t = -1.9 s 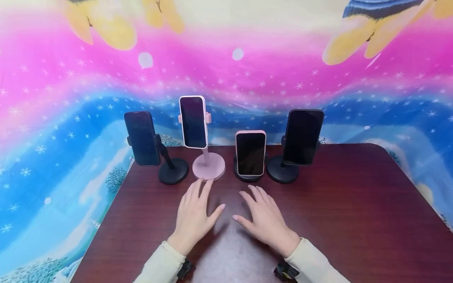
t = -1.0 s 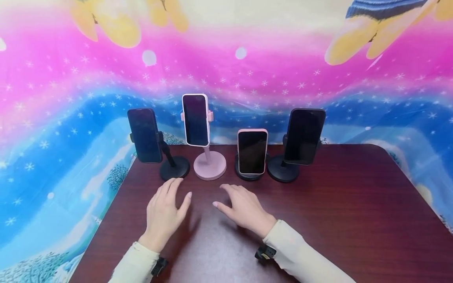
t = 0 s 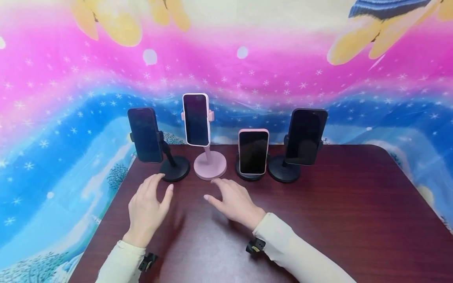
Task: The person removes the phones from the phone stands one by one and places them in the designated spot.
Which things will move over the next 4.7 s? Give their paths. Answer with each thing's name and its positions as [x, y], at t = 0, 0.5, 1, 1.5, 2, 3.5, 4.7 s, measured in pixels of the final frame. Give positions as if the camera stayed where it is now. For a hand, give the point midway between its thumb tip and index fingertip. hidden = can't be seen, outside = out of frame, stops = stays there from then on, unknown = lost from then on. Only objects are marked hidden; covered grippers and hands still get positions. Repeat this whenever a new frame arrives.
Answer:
black smartphone: [146, 135] [146, 135] [146, 135] [146, 135] [146, 135] [148, 137] [163, 149]
black phone stand with round base: [171, 160] [171, 160] [171, 160] [171, 160] [171, 160] [167, 163] [179, 181]
left hand: [168, 180] [152, 172] [137, 160] [130, 151] [129, 143] [145, 136] [159, 149]
right hand: [210, 188] [206, 183] [194, 178] [184, 170] [173, 160] [162, 142] [179, 152]

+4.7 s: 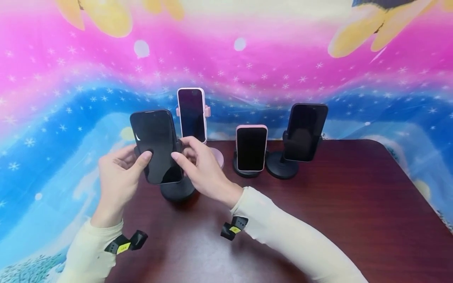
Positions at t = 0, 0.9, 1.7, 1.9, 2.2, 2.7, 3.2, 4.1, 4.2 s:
black smartphone: [157, 147] [196, 167] [234, 176] [242, 174] [251, 174] [258, 171] [259, 172] [255, 174] [255, 174]
black phone stand with round base: [174, 181] [205, 200] [235, 207] [238, 207] [243, 204] [249, 200] stops
left hand: [153, 147] [189, 168] [227, 177] [235, 176] [242, 173] [250, 171] [251, 172] [249, 175] [248, 175]
right hand: [174, 150] [213, 171] [252, 181] [260, 179] [268, 178] [274, 175] [275, 176] [272, 179] [272, 180]

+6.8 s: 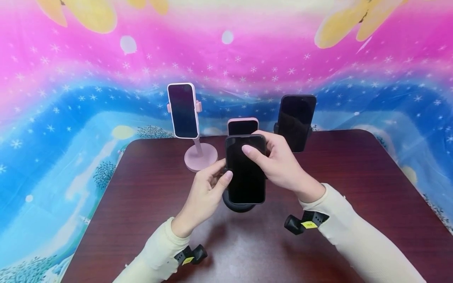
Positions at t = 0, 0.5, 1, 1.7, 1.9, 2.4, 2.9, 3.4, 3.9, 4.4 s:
black smartphone: [246, 169] [246, 169] [246, 169] [246, 168] [245, 168] [245, 167] [245, 166] [245, 163] [245, 162] [245, 159]
right hand: [243, 147] [244, 147] [243, 146] [244, 144] [244, 144] [243, 142] [243, 140] [244, 138] [243, 135] [242, 128]

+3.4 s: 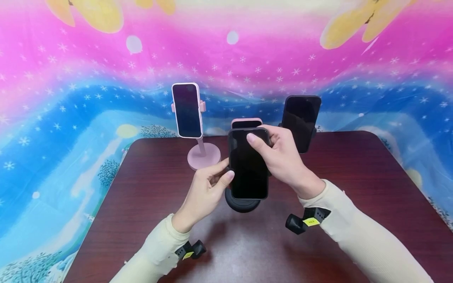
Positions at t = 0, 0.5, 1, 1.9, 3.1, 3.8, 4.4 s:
black smartphone: [249, 164] [249, 162] [249, 159] [250, 157] [250, 154] [249, 151] [251, 146]
right hand: [248, 138] [248, 135] [246, 128] [247, 124] [250, 126] [250, 123] [255, 118]

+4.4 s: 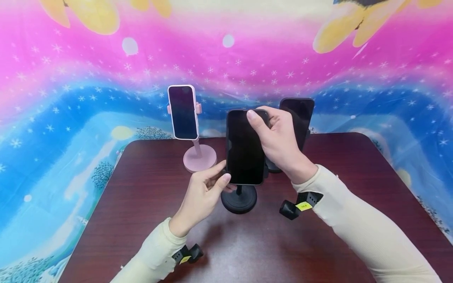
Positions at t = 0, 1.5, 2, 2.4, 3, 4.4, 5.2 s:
black smartphone: [247, 147] [256, 123] [263, 126] [274, 132] [288, 144] [295, 167] [299, 177]
black phone stand with round base: [239, 189] [239, 186] [239, 186] [239, 186] [238, 186] [236, 188] [228, 188]
left hand: [232, 168] [236, 173] [236, 173] [237, 173] [236, 172] [230, 172] [215, 170]
right hand: [251, 120] [265, 90] [273, 91] [284, 98] [296, 111] [301, 137] [303, 149]

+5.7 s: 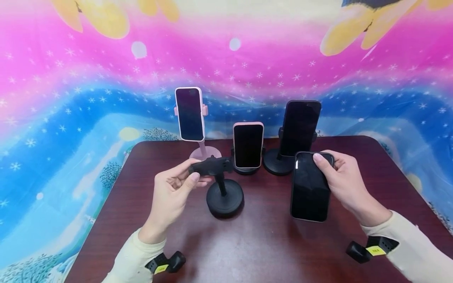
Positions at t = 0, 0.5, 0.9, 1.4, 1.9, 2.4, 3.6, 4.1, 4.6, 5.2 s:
black smartphone: [311, 186] [323, 193] [327, 195] [336, 200] [342, 204] [349, 207] [371, 223] hidden hidden [392, 241]
black phone stand with round base: [222, 186] [207, 182] [196, 177] [183, 171] [173, 163] [164, 155] [160, 147] stops
left hand: [204, 168] [183, 164] [168, 160] [149, 152] [137, 142] [132, 133] [134, 126] [135, 127] stops
right hand: [314, 159] [323, 167] [328, 170] [337, 177] [343, 183] [350, 188] [372, 202] unknown

